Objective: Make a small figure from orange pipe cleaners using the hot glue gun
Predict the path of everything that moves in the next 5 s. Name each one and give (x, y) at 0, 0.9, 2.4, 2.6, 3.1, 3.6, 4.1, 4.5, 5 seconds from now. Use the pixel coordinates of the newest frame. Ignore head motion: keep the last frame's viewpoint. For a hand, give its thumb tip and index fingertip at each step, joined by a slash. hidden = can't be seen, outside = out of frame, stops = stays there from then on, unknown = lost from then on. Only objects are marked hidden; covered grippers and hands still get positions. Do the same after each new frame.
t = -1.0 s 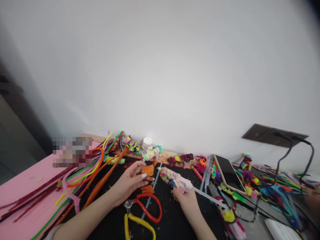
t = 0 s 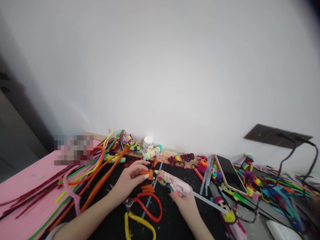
orange pipe cleaner block: (147, 174) (148, 172) (147, 172) (147, 173) (146, 170) (145, 170) (144, 167) stops
left hand: (148, 176)/(148, 173) (147, 178)/(145, 177) (146, 177)/(145, 180) (146, 178)/(145, 180) (146, 174)/(142, 176) (147, 173)/(141, 175) (143, 165)/(144, 162) (143, 166)/(145, 166) (141, 163)/(143, 167)
right hand: (168, 189)/(170, 192) (168, 192)/(169, 194) (167, 190)/(162, 179) (166, 190)/(162, 180) (169, 190)/(165, 183) (175, 182)/(173, 180) (174, 184)/(172, 181) (173, 187)/(170, 184) (170, 189)/(169, 190)

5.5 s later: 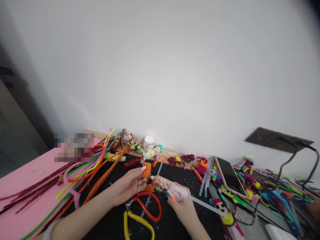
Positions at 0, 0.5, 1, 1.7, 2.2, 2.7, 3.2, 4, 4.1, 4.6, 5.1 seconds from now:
pink hot glue gun: (171, 188) (171, 187) (171, 187) (173, 185) (177, 180) (170, 182) (166, 180) stops
orange pipe cleaner block: (146, 170) (148, 173) (148, 174) (149, 177) (145, 172) (138, 162) (140, 164) (142, 167) (144, 169) (150, 174) (153, 181)
short orange pipe cleaner piece: (149, 187) (149, 187) (149, 187) (149, 187) (149, 187) (149, 187) (149, 187) (152, 184) (156, 184) (158, 186) (153, 191)
left hand: (145, 169)/(145, 171) (148, 171)/(148, 174) (148, 172)/(147, 176) (148, 174)/(148, 178) (145, 169)/(146, 173) (137, 160)/(139, 163) (139, 162)/(140, 165) (143, 166)/(144, 168) (144, 167)/(145, 169) (151, 174)/(150, 172) (154, 180)/(151, 179)
right hand: (166, 194)/(168, 196) (166, 195)/(165, 194) (165, 193)/(165, 188) (168, 191)/(166, 188) (175, 186)/(173, 180) (181, 194)/(174, 173) (169, 192)/(160, 184) (159, 190)/(155, 192) (163, 188)/(160, 191) (167, 190)/(161, 191) (161, 194)/(157, 197)

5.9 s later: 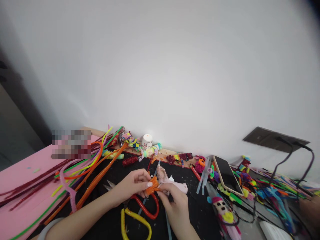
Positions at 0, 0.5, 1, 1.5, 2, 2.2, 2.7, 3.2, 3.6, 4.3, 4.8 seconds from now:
left hand: (154, 184)/(150, 183) (154, 185)/(150, 187) (154, 193)/(157, 188) (154, 194)/(159, 185) (153, 194)/(153, 184) (153, 195)/(153, 184) (152, 190)/(155, 180) (152, 191)/(155, 184) (151, 191)/(156, 184) (152, 189)/(156, 184) (150, 183)/(153, 177)
right hand: (160, 189)/(158, 192) (159, 189)/(158, 192) (162, 190)/(163, 181) (161, 191)/(158, 180) (162, 190)/(158, 180) (162, 192)/(159, 182) (163, 190)/(161, 183) (162, 191)/(159, 182) (162, 191)/(159, 184) (162, 191)/(161, 178) (171, 181)/(168, 179)

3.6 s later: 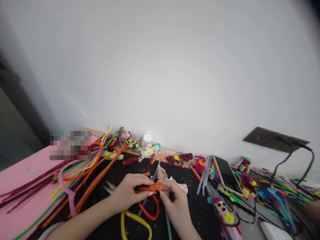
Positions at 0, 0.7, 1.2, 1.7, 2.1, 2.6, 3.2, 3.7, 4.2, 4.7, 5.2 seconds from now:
pink hot glue gun: (164, 176) (164, 176) (164, 176) (164, 176) (164, 176) (165, 183) (176, 176) (167, 184) (167, 185) (170, 182) (167, 184)
orange pipe cleaner block: (156, 187) (156, 186) (154, 180) (153, 177) (153, 175) (147, 165) (145, 163) (148, 168) stops
left hand: (151, 192)/(156, 185) (152, 190)/(156, 185) (150, 184)/(153, 178) (149, 181)/(151, 175) (150, 179)/(150, 173) (143, 166)/(144, 162) (142, 164)/(141, 163) (147, 169)/(144, 167) stops
right hand: (162, 192)/(159, 185) (162, 192)/(161, 178) (171, 182)/(168, 180) (180, 178)/(178, 191) (177, 177)/(176, 184) (178, 191)/(171, 176) (172, 182)/(169, 176) (164, 190)/(166, 192) (162, 190)/(163, 190) (166, 188)/(166, 188) (163, 190)/(164, 192)

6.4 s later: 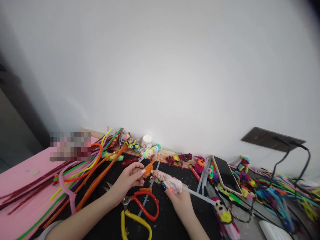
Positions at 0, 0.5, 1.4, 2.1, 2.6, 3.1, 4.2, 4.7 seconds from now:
orange pipe cleaner block: (148, 170) (148, 171) (148, 169) (148, 170) (144, 168) (149, 179) (154, 188) (154, 189)
left hand: (147, 170)/(144, 169) (147, 170)/(144, 169) (147, 170)/(144, 169) (146, 170)/(144, 169) (141, 166)/(140, 166) (147, 175)/(146, 176) (154, 195)/(154, 186) (154, 197)/(154, 188)
right hand: (167, 188)/(164, 186) (168, 187)/(164, 183) (164, 191)/(165, 194) (168, 186)/(165, 183) (175, 184)/(173, 173) (168, 190)/(168, 172) (159, 195)/(156, 189) (157, 195)/(156, 194)

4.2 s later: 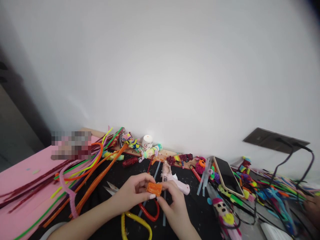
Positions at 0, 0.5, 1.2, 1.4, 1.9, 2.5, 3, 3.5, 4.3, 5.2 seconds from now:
orange pipe cleaner block: (154, 189) (154, 190) (154, 188) (145, 169) (140, 162) (143, 166) (149, 175) (149, 178) (150, 179) (152, 187)
short orange pipe cleaner piece: (146, 175) (146, 175) (146, 175) (146, 175) (146, 175) (148, 183) (159, 180) (158, 179) (162, 175) (157, 182)
left hand: (155, 196)/(155, 187) (155, 198)/(155, 188) (154, 194)/(153, 185) (147, 173)/(145, 167) (141, 166)/(139, 161) (145, 170)/(142, 164) (150, 180)/(149, 173) (152, 183)/(151, 177) (151, 183)/(150, 177) (153, 192)/(153, 183)
right hand: (160, 196)/(156, 189) (158, 196)/(157, 195) (159, 195)/(157, 191) (166, 189)/(162, 181) (163, 185)/(161, 193) (157, 184)/(154, 185) (165, 183)/(160, 181) (165, 185)/(157, 181) (168, 180)/(164, 174) (162, 185)/(157, 184)

